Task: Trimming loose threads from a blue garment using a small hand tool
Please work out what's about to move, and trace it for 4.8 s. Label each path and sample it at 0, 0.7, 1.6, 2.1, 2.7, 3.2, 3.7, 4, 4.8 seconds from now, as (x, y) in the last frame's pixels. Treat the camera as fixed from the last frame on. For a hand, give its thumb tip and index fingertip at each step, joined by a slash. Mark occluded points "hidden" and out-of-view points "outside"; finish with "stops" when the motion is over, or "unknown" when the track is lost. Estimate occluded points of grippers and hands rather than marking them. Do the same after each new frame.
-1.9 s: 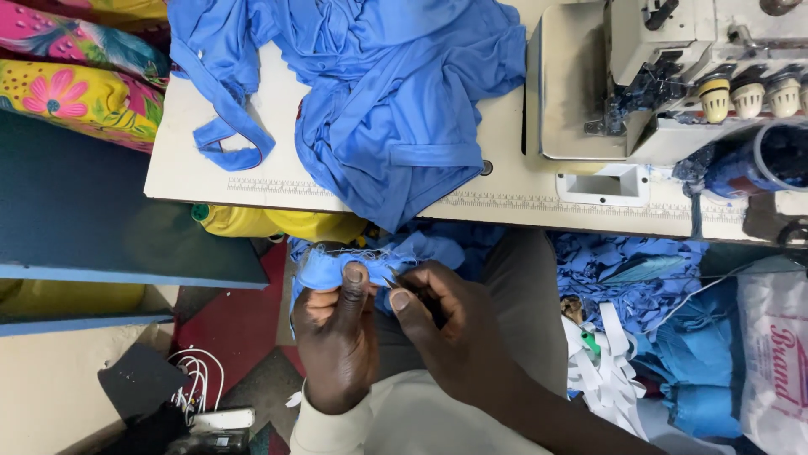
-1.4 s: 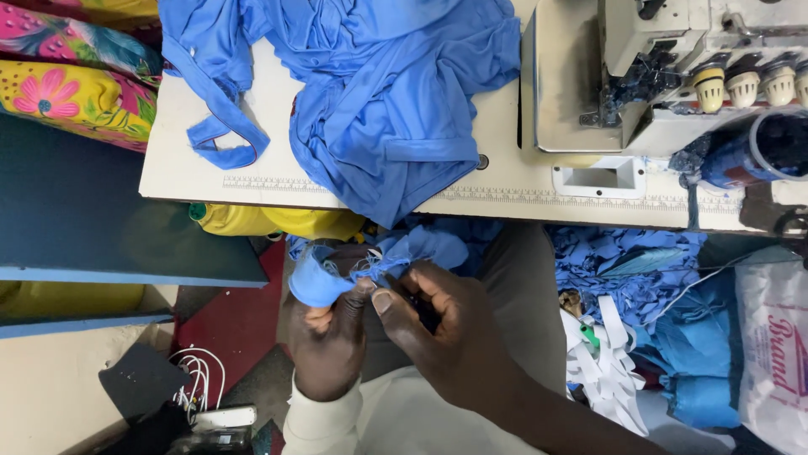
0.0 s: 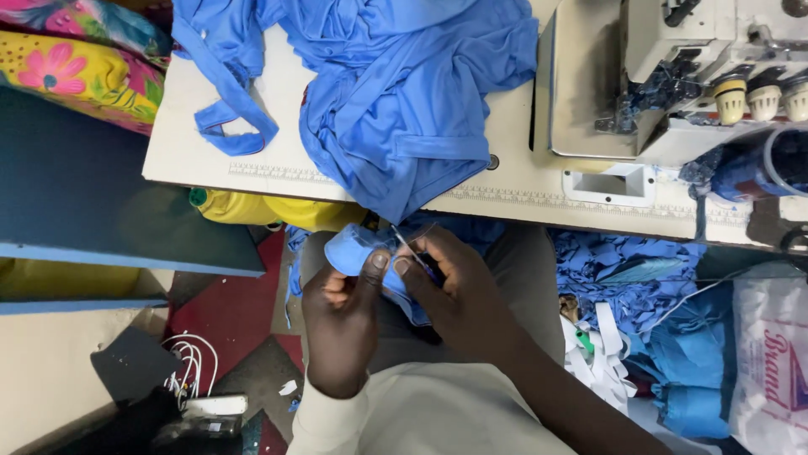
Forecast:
small thread snips: (415, 255) (455, 245) (408, 277) (412, 284) (414, 285) (474, 247) (425, 248) (426, 251) (420, 282)
left hand: (381, 255)/(386, 242) (383, 251)/(389, 250) (380, 259)/(385, 254) (382, 263)/(390, 255) (384, 265)/(394, 263) (348, 263)/(349, 236) (364, 248)/(379, 274) (390, 254)/(400, 268) (360, 253)/(362, 232)
right hand: (400, 262)/(402, 266) (445, 253)/(430, 240) (413, 291)/(389, 270) (417, 293)/(383, 284) (417, 298)/(385, 280) (430, 258)/(436, 234) (407, 261)/(405, 263) (408, 261)/(407, 269) (430, 287)/(404, 286)

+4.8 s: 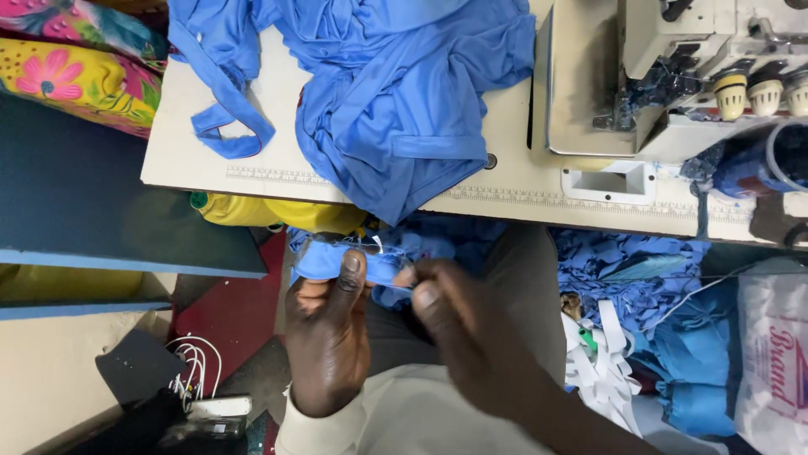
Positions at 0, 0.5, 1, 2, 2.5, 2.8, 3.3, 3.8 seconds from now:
blue fabric strip with frayed threads: (374, 267) (375, 266) (383, 267) (389, 270) (392, 278) (391, 267) stops
small thread snips: (414, 286) (400, 284) (402, 284) (430, 256) (432, 250) (442, 275) (412, 287) (413, 287)
left hand: (354, 257)/(356, 235) (359, 260)/(349, 219) (372, 266)/(375, 258) (391, 266)/(389, 255) (378, 263)/(387, 261) (373, 259)/(373, 241) (375, 264)/(371, 248) (372, 269)/(370, 248)
right hand: (423, 292)/(398, 290) (404, 304)/(384, 291) (406, 296)/(385, 301) (410, 260)/(413, 268) (410, 267)/(414, 271) (451, 289)/(425, 271) (414, 305)/(399, 304) (418, 307)/(400, 313)

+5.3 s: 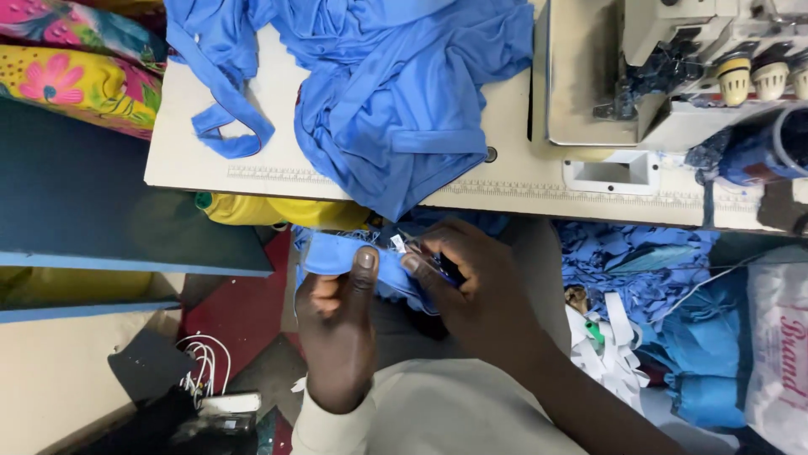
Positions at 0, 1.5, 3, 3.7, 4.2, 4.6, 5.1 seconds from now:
small thread snips: (429, 259) (427, 249) (404, 278) (415, 267) (473, 252) (435, 252) (457, 240)
left hand: (367, 254)/(374, 240) (370, 259)/(368, 240) (367, 258)/(372, 260) (395, 268)/(404, 268) (371, 256)/(379, 268) (395, 261)/(396, 256) (352, 250)/(363, 260)
right hand: (410, 258)/(408, 257) (443, 254)/(412, 275) (413, 290)/(396, 307) (423, 265)/(410, 302) (428, 257)/(438, 236) (417, 260)/(416, 263) (435, 255)/(442, 270)

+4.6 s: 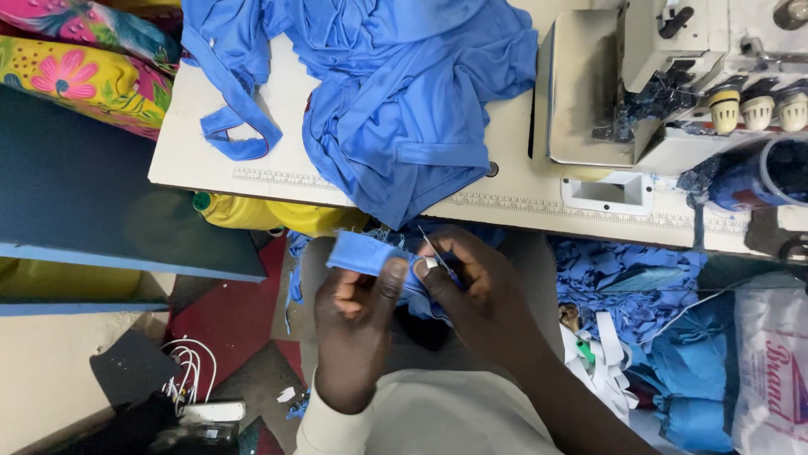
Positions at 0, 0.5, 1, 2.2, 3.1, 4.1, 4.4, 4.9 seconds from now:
blue fabric strip with frayed threads: (401, 268) (389, 273) (376, 261) (376, 265) (381, 265) (390, 267) (390, 271) (397, 273)
small thread snips: (439, 258) (461, 247) (409, 282) (402, 285) (404, 282) (430, 277) (440, 257) (432, 265)
left hand: (399, 265)/(400, 260) (358, 253)/(367, 263) (354, 249)/(360, 253) (357, 264)/(370, 261) (361, 263)/(374, 266) (372, 264)/(376, 261) (364, 251)/(369, 262) (408, 267)/(413, 256)
right hand: (422, 264)/(420, 268) (440, 261)/(445, 276) (414, 298)/(396, 297) (413, 299)/(381, 287) (409, 296)/(385, 297) (399, 289)/(416, 274) (417, 268)/(421, 274) (410, 268)/(410, 270)

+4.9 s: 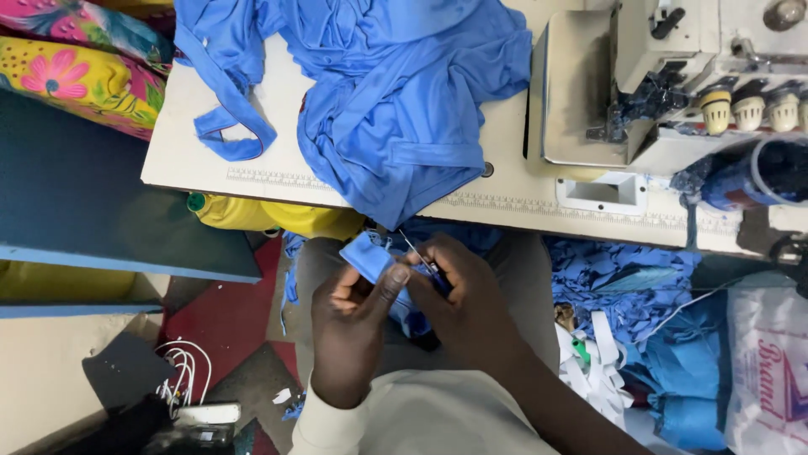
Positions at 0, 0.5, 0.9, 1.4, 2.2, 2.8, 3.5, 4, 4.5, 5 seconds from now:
blue fabric strip with frayed threads: (393, 273) (383, 270) (386, 256) (378, 243) (377, 238) (382, 240) (385, 253) (377, 256) (385, 259) (376, 251)
small thread snips: (428, 265) (439, 258) (460, 269) (398, 270) (401, 268) (413, 260) (423, 256) (426, 249) (473, 233) (394, 273)
left hand: (403, 267)/(409, 256) (368, 249)/(377, 253) (365, 245)/(375, 242) (363, 249)/(377, 240) (377, 257)/(384, 253) (389, 268)/(403, 266) (377, 249)/(379, 243) (389, 256)/(390, 249) (365, 244)/(372, 257) (363, 249)/(365, 247)
right hand: (406, 268)/(406, 271) (408, 266)/(407, 273) (431, 271)/(428, 256) (408, 285)/(383, 272) (407, 280)/(382, 272) (428, 260)/(415, 297) (408, 255)/(411, 261) (401, 253)/(404, 260) (449, 229)/(445, 244) (401, 287)/(385, 275)

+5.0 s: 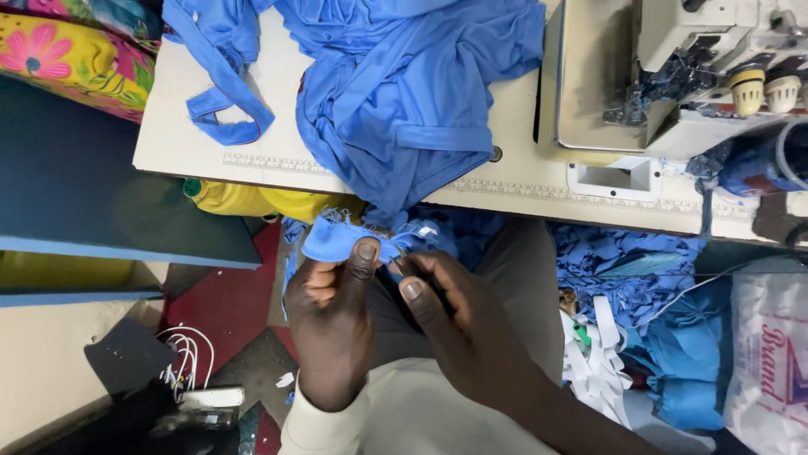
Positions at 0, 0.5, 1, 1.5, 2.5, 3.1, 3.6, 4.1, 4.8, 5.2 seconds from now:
blue fabric strip with frayed threads: (383, 245) (383, 247) (389, 246) (389, 259) (393, 263) (388, 259) (381, 253) (390, 253) (398, 256) (398, 261)
small thread snips: (403, 270) (401, 272) (409, 264) (480, 251) (436, 252) (470, 237) (404, 274) (416, 264) (444, 281) (443, 276)
left hand: (369, 243)/(371, 242) (369, 247)/(371, 243) (380, 252)/(385, 244) (365, 250)/(373, 260) (379, 248)/(394, 242) (373, 251)/(374, 242) (371, 249)/(380, 252) (388, 258)/(394, 251) (404, 264)/(409, 247) (396, 261)/(403, 248)
right hand: (412, 287)/(393, 271) (407, 287)/(390, 284) (415, 276)/(391, 278) (435, 260)/(460, 232) (418, 265)/(418, 268) (446, 235)/(442, 237) (412, 288)/(395, 282) (424, 273)/(405, 288) (439, 254)/(447, 306) (441, 248)/(446, 308)

